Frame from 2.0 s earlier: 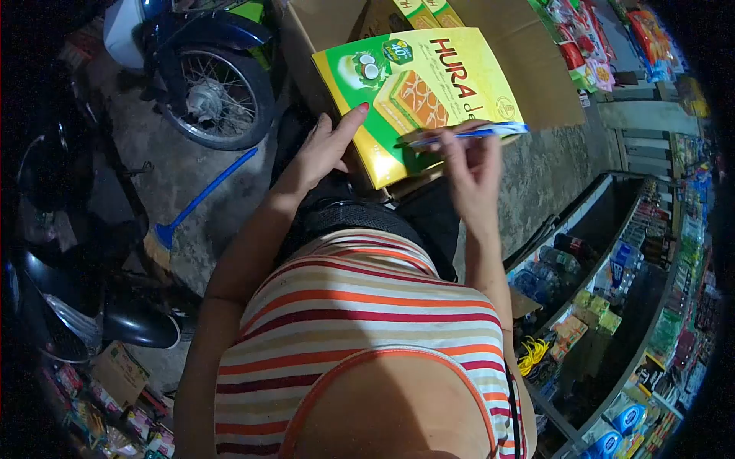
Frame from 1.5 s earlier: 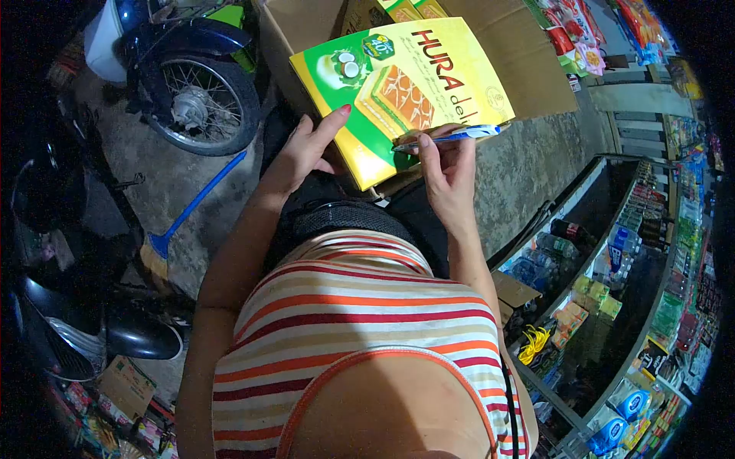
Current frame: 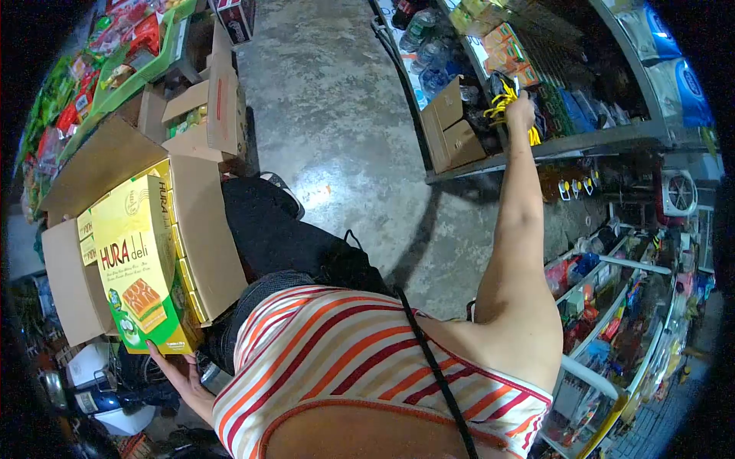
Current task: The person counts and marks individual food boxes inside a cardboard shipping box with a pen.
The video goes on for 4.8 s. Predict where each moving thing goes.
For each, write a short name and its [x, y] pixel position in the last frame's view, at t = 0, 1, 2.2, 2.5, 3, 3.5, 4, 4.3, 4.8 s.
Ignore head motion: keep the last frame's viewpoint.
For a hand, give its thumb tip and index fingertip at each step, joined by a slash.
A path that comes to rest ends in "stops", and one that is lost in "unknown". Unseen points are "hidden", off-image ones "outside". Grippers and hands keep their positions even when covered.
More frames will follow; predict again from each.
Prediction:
blue and white pen: [516, 87] [575, 75] outside [183, 30] [196, 89] [162, 21] [120, 249] [168, 287] [137, 248]
black bag of yellow cords: [503, 109] [515, 114] [323, 21] [144, 82] [187, 112] [193, 115] stops
yellow handle cord: hidden hidden hidden hidden hidden [143, 44] [128, 281] [173, 309] [173, 297]
left hand: [147, 343]/[162, 332] [152, 350]/[155, 337] [138, 346]/[148, 332] [140, 347]/[151, 339] [137, 345]/[149, 337] [141, 346]/[146, 345] [133, 299]/[125, 284] [148, 322]/[145, 310] [138, 279]/[130, 265]
right hand: [515, 100]/[519, 96] [557, 75]/[563, 80] [360, 10]/[360, 3] [171, 58]/[177, 57] [199, 98]/[204, 94] [150, 43]/[151, 48] [126, 277]/[135, 281] [172, 309]/[172, 302] [145, 271]/[139, 259]

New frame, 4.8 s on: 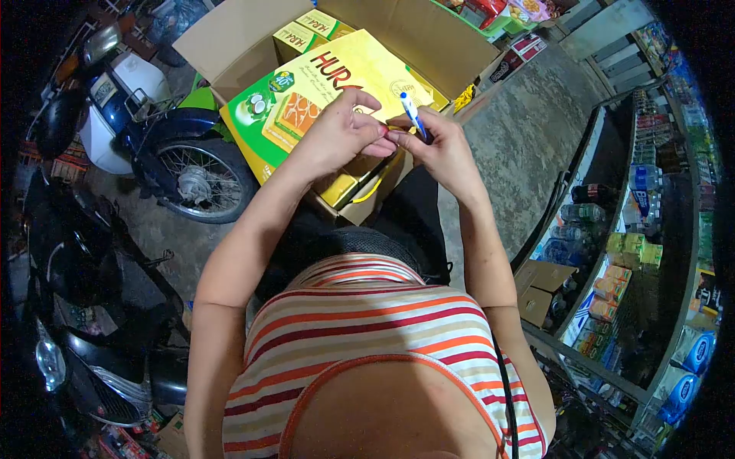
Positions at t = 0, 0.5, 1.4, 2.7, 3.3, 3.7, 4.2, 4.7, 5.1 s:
blue and white pen: [416, 119] [427, 121] [399, 87] [419, 102] [477, 123] [431, 139] [416, 141] stops
yellow handle cord: [379, 174] [397, 164] [383, 102] [387, 128] [407, 132] [398, 126] [387, 136] stops
left hand: [380, 127]/[382, 110] [388, 130]/[383, 113] [369, 111]/[365, 103] [392, 104]/[379, 92] [402, 107]/[393, 88] [390, 99]/[389, 94] stops
right hand: [397, 136]/[398, 123] [404, 136]/[403, 131] [408, 95]/[410, 88] [400, 114]/[405, 109] [483, 112]/[456, 111] [422, 129]/[423, 121] [406, 132]/[413, 116] stops

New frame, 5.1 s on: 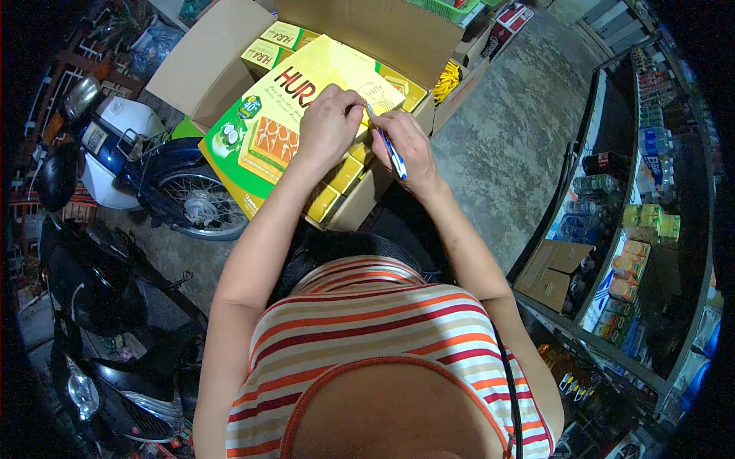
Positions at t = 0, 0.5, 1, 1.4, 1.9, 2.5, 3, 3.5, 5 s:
blue and white pen: [387, 143] [391, 138] [407, 120] [407, 116] [405, 121] [423, 97] [441, 143] [353, 198] [285, 188]
yellow and green HURA deli cake box: [296, 117] [296, 117] [297, 118] [295, 118] [294, 118] [293, 118] [303, 115] [298, 129] [285, 135]
yellow handle cord: [361, 143] [365, 138] [375, 136] [378, 134] [377, 128] [379, 130] [324, 137] [259, 170] [228, 182]
left hand: [360, 108]/[358, 103] [357, 107]/[355, 102] [355, 107]/[354, 103] [356, 108]/[353, 105] [356, 111]/[354, 107] [356, 108]/[353, 104] [345, 107]/[345, 98] [228, 197]/[228, 190] [249, 186]/[222, 159]
right hand: [376, 135]/[377, 121] [378, 131]/[383, 122] [390, 119]/[389, 110] [390, 113]/[387, 106] [389, 118]/[391, 111] [400, 94]/[396, 94] [425, 122]/[413, 115] [331, 191]/[325, 176] [288, 190]/[273, 179]

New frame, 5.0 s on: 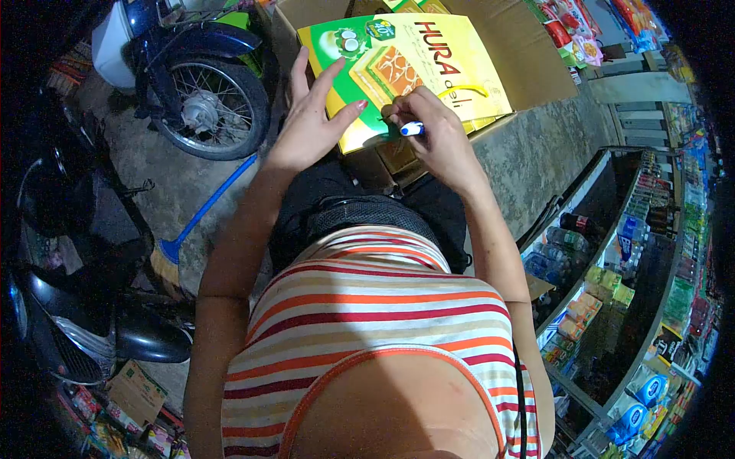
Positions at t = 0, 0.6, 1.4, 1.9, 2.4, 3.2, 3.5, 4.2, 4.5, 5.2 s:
blue and white pen: [407, 127] [388, 139] [412, 147] [403, 139] [371, 145] [535, 156] [515, 172] [436, 179] [422, 180] [422, 164]
yellow handle cord: [457, 90] [457, 90] [457, 90] [457, 90] [457, 90] [457, 90] [462, 108] [464, 108] [454, 107] [440, 105]
left hand: [355, 103]/[342, 59] [363, 98]/[348, 57] [361, 111]/[342, 61] [362, 126]/[344, 63] [356, 129]/[343, 62] [363, 106]/[362, 86] [391, 119]/[384, 113] [389, 112]/[385, 103] [401, 118]/[396, 103] [404, 113]/[401, 103]
right hand: [405, 131]/[402, 112] [400, 124]/[396, 112] [410, 136]/[404, 116] [406, 129]/[401, 112] [387, 126]/[377, 112] [534, 122]/[502, 117] [527, 147]/[488, 142] [423, 168]/[424, 153] [405, 161]/[413, 152] [402, 148]/[414, 141]

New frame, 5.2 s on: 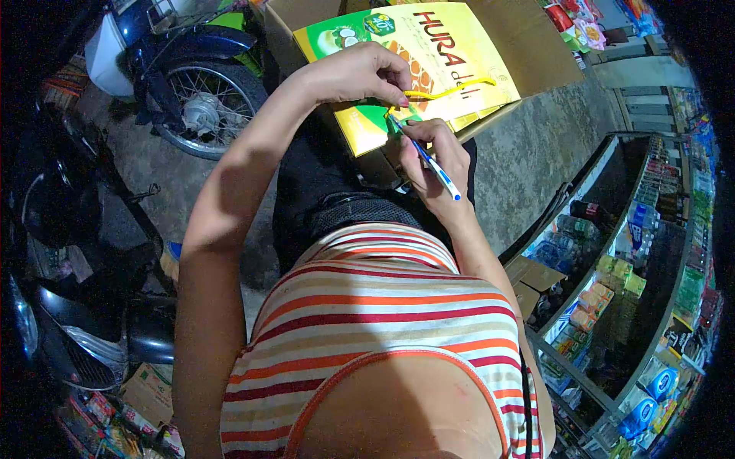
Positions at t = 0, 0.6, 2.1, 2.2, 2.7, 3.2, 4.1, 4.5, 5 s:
blue and white pen: [425, 157] [423, 157] [429, 124] [425, 130] [519, 136] [547, 173] [549, 168] [523, 86] [570, 98]
yellow and green HURA deli cake box: [404, 69] [403, 69] [403, 71] [403, 71] [409, 72] [434, 66] [459, 2] [520, 8] [478, 87]
yellow handle cord: [439, 94] [437, 94] [447, 94] [448, 94] [441, 87] [468, 101] hidden hidden hidden
left hand: [404, 105]/[400, 94] [401, 107]/[400, 93] [393, 104]/[399, 95] [393, 102]/[399, 94] [404, 101]/[401, 96] [462, 120]/[469, 97] unknown
right hand: [403, 141]/[415, 134] [399, 141]/[411, 133] [399, 122]/[412, 116] [395, 120]/[409, 115] [505, 118]/[499, 124] [545, 157]/[537, 160] [547, 148]/[534, 145] [520, 87]/[520, 87] [523, 70]/[525, 69]

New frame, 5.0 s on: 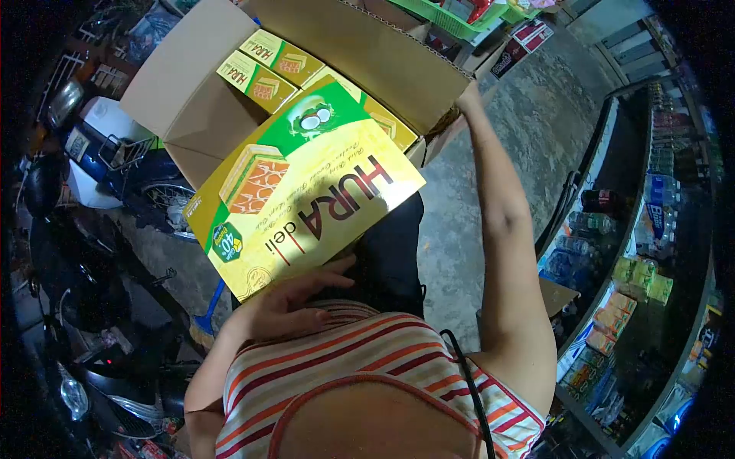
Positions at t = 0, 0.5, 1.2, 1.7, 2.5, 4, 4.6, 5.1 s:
blue and white pen: [490, 102] [598, 130] [347, 336] [456, 259] [414, 209] [426, 211] [424, 206] [435, 206]
yellow and green HURA deli cake box: [301, 189] [285, 208] [279, 225] [279, 225] [292, 214] stops
yellow handle cord: hidden [518, 74] [302, 313] [241, 225] [256, 211] [262, 201] [284, 194] [265, 194]
left hand: [326, 320]/[349, 282] [324, 293]/[340, 285] [306, 293]/[317, 277] [335, 209]/[340, 202] [366, 195]/[364, 187] [372, 185]/[370, 178] [381, 197]/[385, 182] [357, 190]/[362, 176]
right hand: [447, 78]/[452, 75] [534, 95]/[527, 89] [311, 325]/[315, 312] [433, 238]/[419, 224] [393, 202]/[394, 188] [400, 199]/[409, 178] [399, 198]/[409, 180] [406, 194]/[416, 176]

